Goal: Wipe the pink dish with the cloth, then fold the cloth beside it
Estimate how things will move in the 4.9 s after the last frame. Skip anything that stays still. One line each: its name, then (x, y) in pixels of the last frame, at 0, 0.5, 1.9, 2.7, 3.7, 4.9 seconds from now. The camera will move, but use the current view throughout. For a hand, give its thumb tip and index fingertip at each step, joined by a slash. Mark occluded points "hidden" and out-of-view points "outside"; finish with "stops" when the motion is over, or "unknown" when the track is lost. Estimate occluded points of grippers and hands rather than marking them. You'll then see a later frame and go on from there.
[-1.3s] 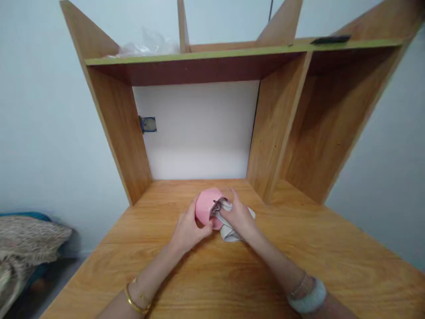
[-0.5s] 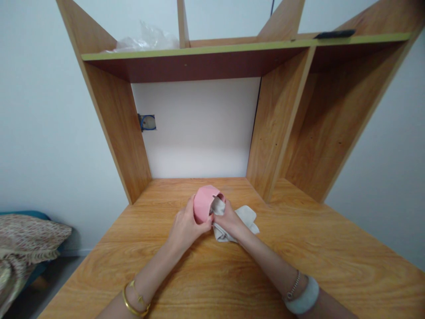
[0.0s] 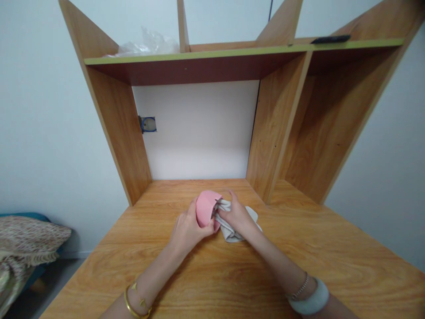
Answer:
pink faceted dish: (209, 210) (213, 220) (213, 205) (205, 220) (213, 207) (211, 201)
light grey cloth: (232, 225) (252, 217) hidden (237, 216) (228, 230) (227, 224)
left hand: (211, 221)/(197, 196) (211, 229)/(204, 202) (217, 224)/(205, 204) (206, 222)/(199, 202) (218, 225)/(205, 205) (218, 227)/(197, 191)

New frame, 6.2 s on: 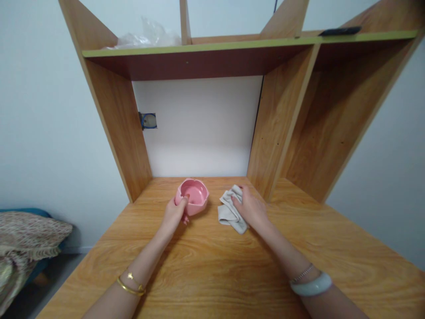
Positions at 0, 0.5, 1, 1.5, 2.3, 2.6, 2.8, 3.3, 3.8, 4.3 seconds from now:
pink faceted dish: (193, 197) (193, 194) (196, 194) (212, 198) (251, 196) stops
light grey cloth: (232, 211) (221, 226) (206, 248) (206, 248) (206, 248) (206, 248) (206, 248) (206, 248) (203, 247) (205, 224)
left hand: (189, 195)/(188, 202) (188, 193)/(187, 202) (195, 197)/(191, 198) (212, 213)/(202, 194) (200, 210)/(202, 210) (201, 210)/(202, 212) (203, 213)/(205, 214) (207, 218)/(207, 219) (203, 219)/(204, 218) (174, 196)/(173, 195)
right hand: (235, 198)/(238, 189) (223, 213)/(223, 209) (216, 197)/(213, 194) (225, 201)/(218, 187) (262, 194)/(257, 198) (263, 195)/(258, 202) (263, 195)/(259, 203) (252, 187)/(252, 180) (219, 236)/(212, 233) (240, 221)/(237, 220)

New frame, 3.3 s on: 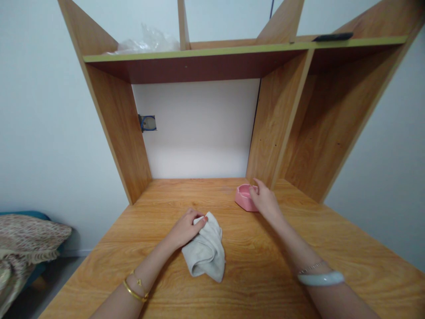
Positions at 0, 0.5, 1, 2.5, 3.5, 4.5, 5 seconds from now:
light grey cloth: (205, 248) (203, 249) (205, 226) (207, 223) (217, 232) (217, 236) (221, 235)
left hand: (206, 219)/(207, 220) (203, 221)/(204, 219) (173, 197)/(173, 197) (170, 227)/(177, 220) (172, 208)/(175, 210) (185, 236)/(184, 240) (209, 240)/(216, 232)
right hand: (251, 188)/(251, 181) (219, 237)/(212, 235) (239, 222)/(237, 221) (242, 229)/(236, 229) (244, 200)/(242, 203) (250, 231)/(250, 234) (258, 227)/(256, 222)

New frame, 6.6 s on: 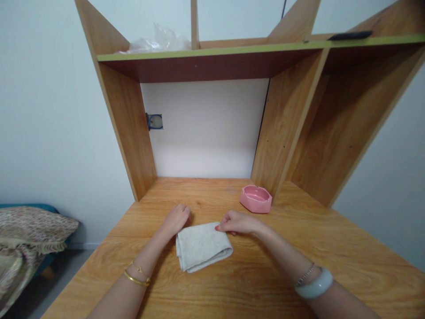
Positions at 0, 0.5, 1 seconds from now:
left hand: (185, 210)/(188, 222) (189, 210)/(192, 222) (192, 212)/(198, 217)

